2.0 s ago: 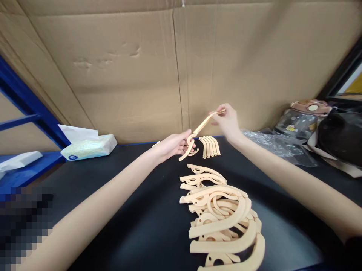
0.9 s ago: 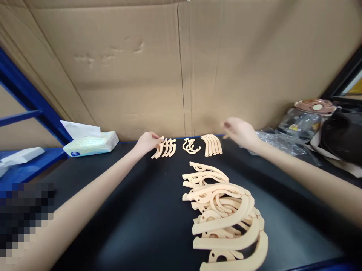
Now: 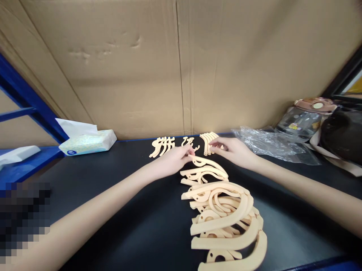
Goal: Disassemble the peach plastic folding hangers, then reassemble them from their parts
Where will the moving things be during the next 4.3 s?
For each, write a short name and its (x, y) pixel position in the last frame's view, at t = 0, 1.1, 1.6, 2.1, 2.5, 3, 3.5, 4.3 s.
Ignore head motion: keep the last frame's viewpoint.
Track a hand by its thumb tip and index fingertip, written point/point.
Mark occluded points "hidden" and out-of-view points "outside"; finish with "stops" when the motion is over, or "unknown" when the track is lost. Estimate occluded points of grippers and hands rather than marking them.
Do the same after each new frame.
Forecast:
peach plastic folding hanger: (208, 164) (228, 132) (197, 121) (191, 136) (188, 140) (190, 155) (187, 153) (198, 141)
peach plastic hanger arm: hidden hidden hidden hidden hidden (225, 134) (220, 141) (220, 141)
left hand: (193, 157)/(194, 159) (169, 132)/(166, 135) (185, 134)/(185, 139) (193, 144)/(192, 142) (195, 147)/(195, 148) (199, 135)/(202, 148) (195, 132)/(193, 147) (207, 132)/(206, 135)
right hand: (212, 149)/(210, 148) (218, 109)/(212, 113) (223, 108)/(225, 97) (203, 136)/(200, 131) (202, 140)/(201, 142) (222, 131)/(224, 132) (211, 138)/(218, 135) (219, 141)/(219, 143)

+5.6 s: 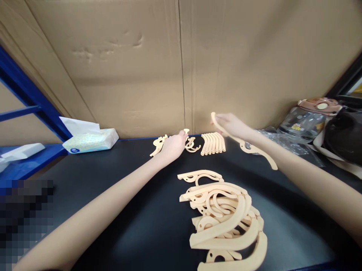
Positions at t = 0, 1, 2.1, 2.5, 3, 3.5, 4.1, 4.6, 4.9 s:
peach plastic folding hanger: (242, 143) (197, 120) (231, 134) (227, 139) (224, 141) stops
peach plastic folding hanger: (227, 203) (227, 203) (227, 203) (227, 203) (227, 203) (227, 202) (221, 195) (217, 179) (211, 151)
peach plastic hanger hook: (186, 134) (183, 145) (183, 145) (183, 145) (183, 145) (183, 145) (183, 145) (183, 145) hidden
small peach hanger clip: hidden (185, 132) (157, 147) (156, 148) (156, 148) (156, 148) (156, 148) (156, 148) hidden
left hand: (190, 137)/(187, 138) (191, 129)/(193, 131) (164, 139)/(158, 139) (187, 166)/(184, 162) (187, 173)/(185, 177) (196, 167)/(194, 170) (205, 188)/(200, 182) (200, 169)/(199, 172) (190, 136)/(190, 137)
right hand: (215, 120)/(211, 127) (213, 126)/(207, 119) (233, 133)/(231, 133) (234, 145)/(228, 147) (230, 144)/(222, 141) (219, 188)/(216, 187) (218, 179)/(220, 184) (221, 170)/(218, 175) (213, 135)/(208, 135)

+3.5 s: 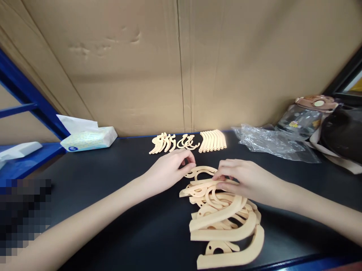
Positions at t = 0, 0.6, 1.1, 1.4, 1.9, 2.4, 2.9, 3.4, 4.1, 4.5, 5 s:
peach plastic folding hanger: (225, 197) (219, 190) (216, 175) (209, 148) (222, 152) (247, 137) (193, 125) (188, 134) (167, 135) (169, 138) (170, 142)
small peach hanger clip: hidden hidden hidden hidden (188, 134) (168, 132) hidden hidden hidden hidden hidden
left hand: (195, 164)/(193, 167) (204, 184)/(199, 179) (199, 165)/(198, 168) (189, 133)/(189, 135) (190, 124)/(192, 132) (172, 128)/(169, 127) (184, 124)/(186, 140) (194, 140)/(197, 141) (182, 129)/(176, 138) (184, 129)/(178, 140) (187, 129)/(179, 141)
right hand: (218, 183)/(215, 183) (217, 175)/(219, 180) (219, 167)/(217, 172) (212, 132)/(207, 132) (199, 127)/(198, 128) (216, 115)/(213, 119) (222, 115)/(226, 113) (200, 133)/(199, 130) (220, 127)/(223, 132) (224, 130)/(226, 133) (220, 133)/(223, 132)

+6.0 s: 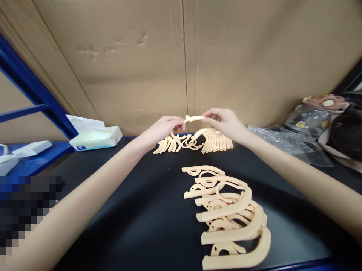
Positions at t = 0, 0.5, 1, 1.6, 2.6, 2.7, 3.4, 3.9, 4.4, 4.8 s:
peach plastic folding hanger: (197, 120) (231, 139) (228, 138) (198, 124) (206, 128) (206, 137) hidden hidden hidden hidden
peach plastic folding hanger: (204, 172) (204, 172) (204, 172) (204, 172) (204, 172) (204, 172) (211, 164) (213, 145) (234, 134) (228, 130)
peach plastic hanger hook: (180, 128) (183, 124) (177, 133) hidden (185, 142) (185, 142) hidden hidden hidden hidden
small peach hanger clip: hidden hidden hidden (194, 139) (153, 146) (153, 146) (153, 146) (153, 146) hidden hidden
small peach hanger clip: hidden hidden hidden hidden hidden hidden hidden (191, 141) (178, 121) (153, 148)
left hand: (184, 121)/(181, 131) (181, 123)/(180, 130) (181, 139)/(178, 141) (193, 128)/(191, 134) (157, 138)/(155, 137) (165, 138)/(162, 134) (195, 152)/(194, 153) (186, 124)/(190, 133) (177, 117)/(177, 122) (167, 129)/(164, 130)
right hand: (203, 119)/(202, 121) (210, 118)/(206, 126) (216, 114)/(214, 111) (208, 125)/(207, 124) (211, 132)/(209, 133) (212, 138)/(208, 138) (202, 148)/(200, 149) (203, 124)/(201, 125) (207, 111)/(206, 120) (220, 110)/(216, 112)

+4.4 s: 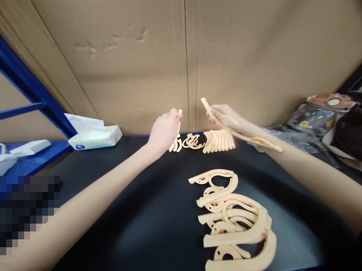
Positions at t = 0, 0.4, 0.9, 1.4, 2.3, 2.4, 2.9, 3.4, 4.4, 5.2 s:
peach plastic folding hanger: (238, 134) (231, 130) (193, 116) (192, 132) (197, 145) (199, 148) (190, 149) (193, 144) (236, 142) (240, 137)
small peach hanger clip: (179, 120) (153, 148) (153, 147) (153, 145) (153, 145) (153, 145) (153, 145) (153, 145) hidden hidden
peach plastic hanger arm: hidden hidden hidden hidden (216, 134) (215, 134) (208, 139) stops
peach plastic hanger hook: hidden hidden hidden hidden hidden hidden hidden hidden (180, 125) (191, 138)
left hand: (178, 115)/(178, 121) (168, 128)/(164, 129) (188, 127)/(189, 126) (193, 142)/(200, 135) (201, 157)/(206, 151) (201, 158)/(207, 152) (199, 134)/(199, 145) (195, 124)/(194, 136) (182, 131)/(179, 137) (193, 136)/(189, 143)
right hand: (209, 110)/(208, 119) (223, 109)/(219, 111) (214, 121)/(219, 110) (209, 129)/(207, 129) (218, 133)/(217, 128) (216, 134)/(215, 128) (209, 128)/(208, 130) (193, 138)/(193, 139) (210, 124)/(211, 133) (221, 112)/(215, 110)

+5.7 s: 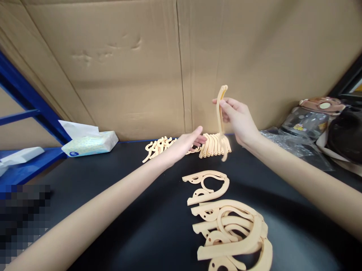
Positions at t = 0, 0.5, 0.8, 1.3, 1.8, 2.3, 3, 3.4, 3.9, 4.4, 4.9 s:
peach plastic folding hanger: (221, 123) (200, 124) (195, 141) (195, 142) (218, 141) (224, 136) (216, 145) hidden hidden hidden hidden
peach plastic folding hanger: (212, 184) (212, 184) (212, 184) (212, 184) (212, 184) (212, 184) (212, 184) (213, 185) (203, 153) (213, 144) (241, 153)
small peach hanger clip: hidden (185, 146) (178, 152) (184, 155) (180, 132) (149, 152) (151, 143) (148, 150) stops
small peach hanger clip: hidden hidden hidden hidden hidden hidden hidden hidden hidden (183, 154) (190, 144)
left hand: (201, 127)/(206, 142) (188, 131)/(190, 138) (190, 138)/(189, 147) (196, 141)/(196, 149) (183, 129)/(182, 136) (157, 137)/(153, 138) (163, 154)/(160, 140) (193, 180)/(193, 173) (191, 147)/(193, 148) (183, 137)/(182, 146) (189, 146)/(188, 153)
right hand: (219, 102)/(212, 105) (210, 122)/(212, 121) (199, 144)/(203, 143) (202, 147)/(202, 145) (205, 129)/(206, 140) (222, 135)/(220, 134) (219, 150)/(214, 150) (207, 173)/(203, 166) (202, 147)/(206, 148) (200, 134)/(199, 134) (198, 138)/(201, 146)

